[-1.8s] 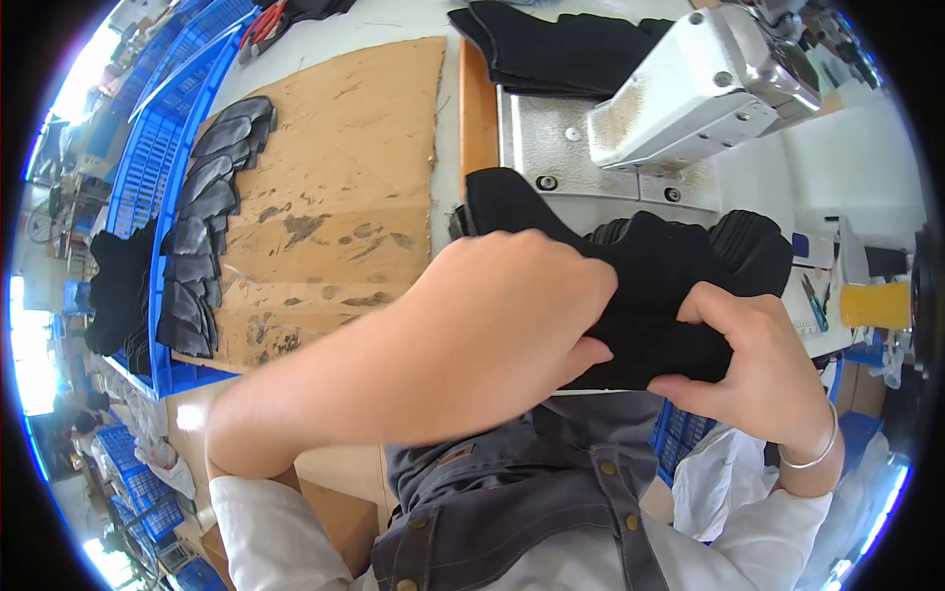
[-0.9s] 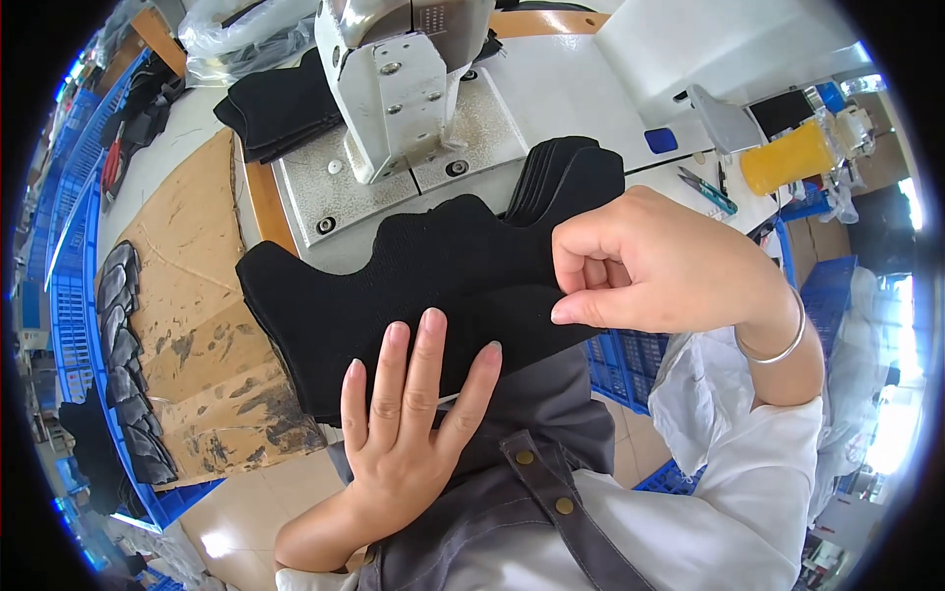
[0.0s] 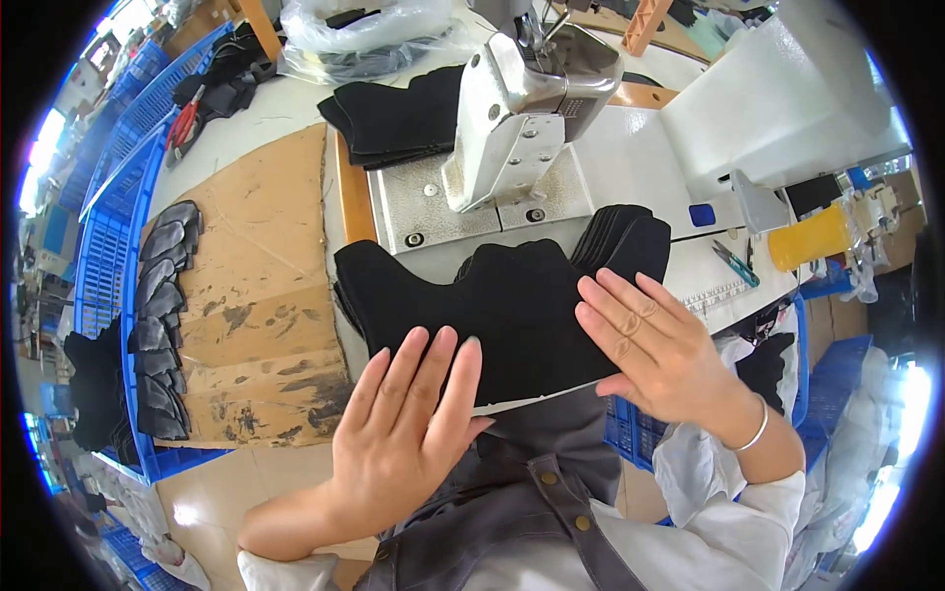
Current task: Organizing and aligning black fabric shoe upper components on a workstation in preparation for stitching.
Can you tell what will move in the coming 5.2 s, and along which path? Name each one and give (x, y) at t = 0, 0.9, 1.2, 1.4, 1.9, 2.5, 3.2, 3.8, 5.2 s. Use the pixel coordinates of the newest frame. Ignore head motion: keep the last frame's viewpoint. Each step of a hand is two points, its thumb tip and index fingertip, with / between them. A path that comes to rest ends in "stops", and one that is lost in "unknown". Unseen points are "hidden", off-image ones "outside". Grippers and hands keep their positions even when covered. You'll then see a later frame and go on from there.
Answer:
black fabric shoe upper: (509, 318) (330, 68) (440, 98) (461, 94) (410, 103) stops
black fabric shoe upper: hidden (517, 317) (517, 317) (517, 317) (517, 317) (441, 315) (366, 356) stops
pile of glossy dark reinforcement pieces: (160, 318) (160, 318) (160, 318) (160, 318) (160, 318) (160, 318) (160, 318) (160, 318) (154, 299)
left hand: (476, 414)/(459, 345) (295, 137)/(300, 68) (450, 154)/(467, 82) (433, 170)/(461, 68) (215, 340)/(196, 334) (181, 422)/(170, 407) (186, 428)/(170, 408) (168, 405)/(164, 399) (181, 404)/(168, 393)
right hand: (597, 389)/(585, 304) (695, 244)/(692, 205) (669, 239)/(658, 220) (663, 239)/(657, 218) (679, 237)/(678, 211) (538, 402)/(510, 367) (392, 443)/(344, 420) (393, 437)/(342, 418) (381, 503)/(332, 481)

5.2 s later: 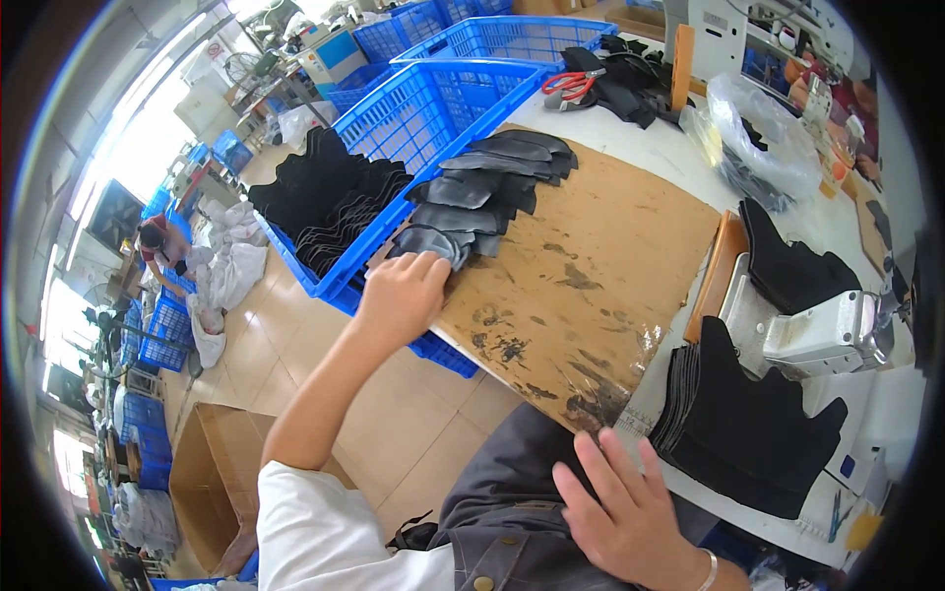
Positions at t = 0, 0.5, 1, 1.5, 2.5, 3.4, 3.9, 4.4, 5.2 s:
curved black reinforcement piece: hidden hidden (430, 264) (445, 274) (437, 252) (635, 274) (772, 449) (761, 459) (752, 464)
pile of glossy dark reinforcement pieces: (480, 192) (472, 207) stops
left hand: (437, 285)/(437, 268) (457, 301)/(445, 283) (455, 302)/(449, 292) (450, 285)/(446, 261) (407, 249)/(405, 222) (398, 252)/(405, 247) (727, 459)/(761, 381) (736, 460)/(743, 414) (729, 462)/(749, 418)
right hand: (582, 502)/(576, 462) (567, 363)/(567, 353) (501, 309)/(492, 298) (499, 318)/(485, 300) (466, 277)/(480, 278) (692, 267)/(702, 287) (815, 474)/(826, 485) (776, 482)/(798, 496) (770, 492)/(791, 508)

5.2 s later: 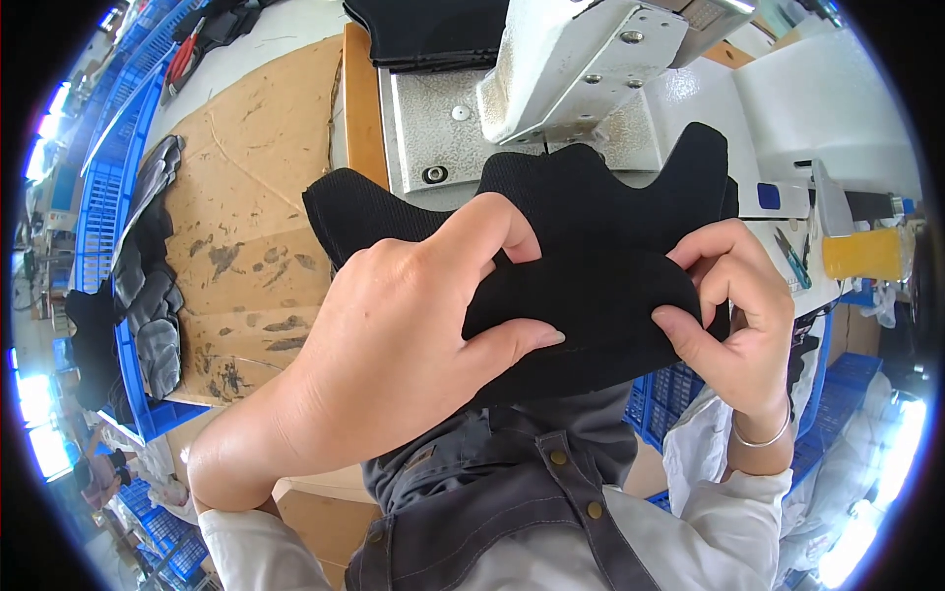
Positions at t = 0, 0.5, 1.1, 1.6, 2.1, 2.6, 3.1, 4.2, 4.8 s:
black fabric shoe upper: (554, 236) (554, 236) (554, 236) (554, 236) (554, 236) (554, 236) (554, 236) (531, 233) (328, 215)
curved black reinforcement piece: (583, 310) (582, 309) (548, 322) (560, 303) (554, 308) (547, 317) (574, 299) (536, 295) (344, 279)
left hand: (531, 336)/(508, 259) (526, 338)/(505, 259) (492, 326)/(425, 319) (507, 348)/(445, 342) (485, 320)/(434, 319) (484, 325)/(433, 327) (485, 363)/(486, 284) (594, 397)/(583, 273) (215, 275)/(236, 153)
right hand: (659, 316)/(712, 327) (659, 313)/(711, 323) (623, 378)/(595, 360) (621, 372)/(599, 348) (623, 368)/(603, 341) (617, 370)/(597, 341) (561, 396)/(541, 335) (637, 331)/(640, 226) (627, 337)/(580, 255)

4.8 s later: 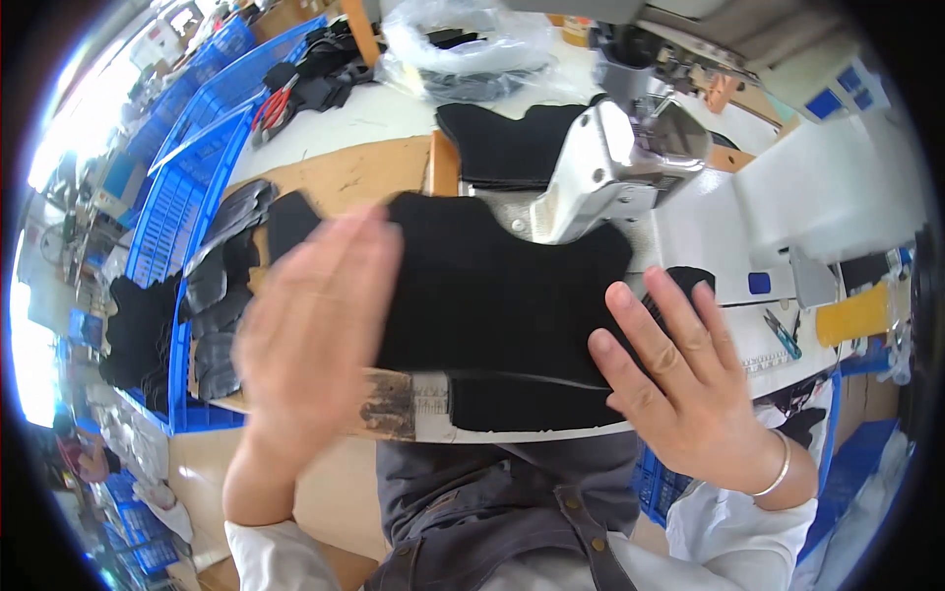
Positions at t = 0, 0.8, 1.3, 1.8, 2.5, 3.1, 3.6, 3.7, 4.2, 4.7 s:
black fabric shoe upper: (450, 288) (514, 147) stops
curved black reinforcement piece: hidden hidden (227, 352) (228, 353) (151, 431) (322, 366) (601, 392) (604, 393) (602, 396) (611, 396)
left hand: (354, 308)/(393, 235) (387, 205)/(393, 165) (257, 385)/(239, 364) (256, 380)/(248, 377) (129, 432)/(134, 433) (232, 375)/(212, 365) (577, 413)/(555, 388) (586, 410)/(559, 389) (578, 414)/(545, 378) (576, 418)/(550, 381)
right hand: (623, 389)/(591, 329) (626, 396)/(605, 345) (603, 397)/(576, 356) (309, 384)/(273, 377) (296, 375)/(276, 367) (345, 444)/(334, 395) (622, 431)/(613, 379) (623, 426)/(628, 383) stops

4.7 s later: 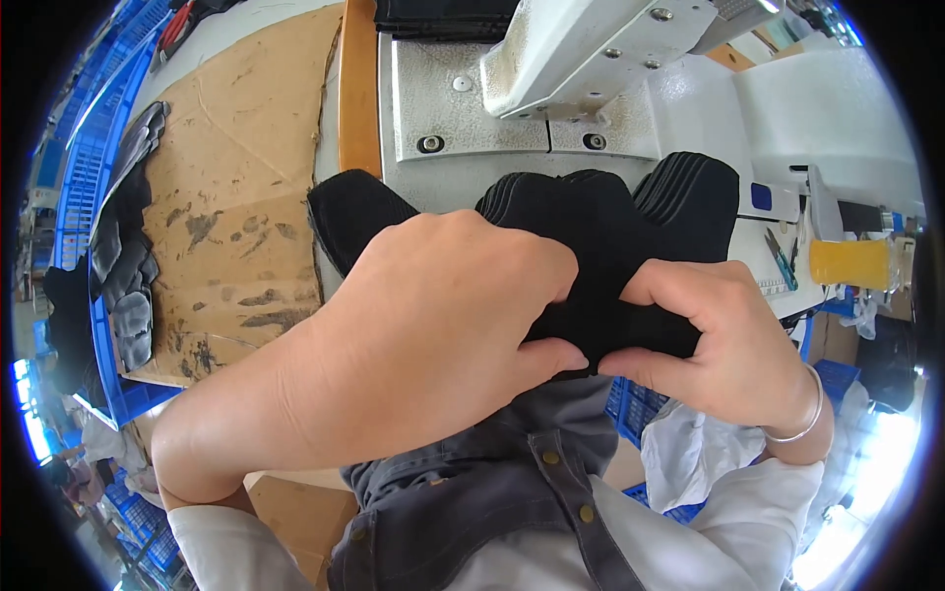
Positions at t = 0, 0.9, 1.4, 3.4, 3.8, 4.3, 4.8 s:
black fabric shoe upper: (591, 244) (591, 244) (591, 244) (227, 61) outside stops
curved black reinforcement piece: (605, 331) (584, 330) (599, 325) hidden hidden hidden hidden
left hand: (556, 362)/(516, 309) (510, 341)/(459, 317) (519, 372)/(532, 301) (89, 225)/(99, 108) (464, 46)/(494, 0) (152, 321)/(139, 309) (162, 326)/(152, 320)
right hand: (614, 368)/(632, 311) (609, 370)/(633, 307) (614, 362)/(636, 303) (666, 320)/(687, 253) (629, 305)/(626, 259) (589, 327)/(546, 311) (335, 331)/(275, 312)

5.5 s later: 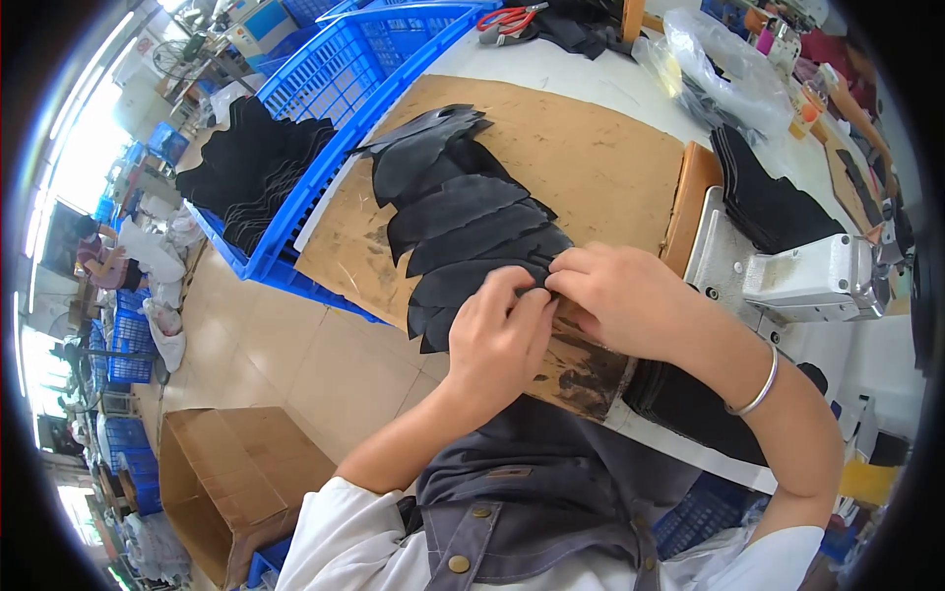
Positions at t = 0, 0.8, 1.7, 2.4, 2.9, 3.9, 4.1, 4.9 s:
curved black reinforcement piece: (465, 285) (287, 295) (675, 360) (742, 430) (727, 431) stops
left hand: (544, 306)/(542, 297) (209, 309)/(218, 310) (650, 364)/(623, 303) (678, 426)/(714, 394) (678, 427)/(705, 401) (673, 425)/(702, 410) (673, 425)/(702, 406) (682, 414)/(707, 390)
right hand: (572, 310)/(565, 295) (559, 304)/(558, 298) (691, 434)/(680, 384) (789, 414)/(762, 419) (736, 461)/(758, 434) (732, 456)/(760, 432) (729, 459)/(760, 430) (722, 464)/(764, 424)

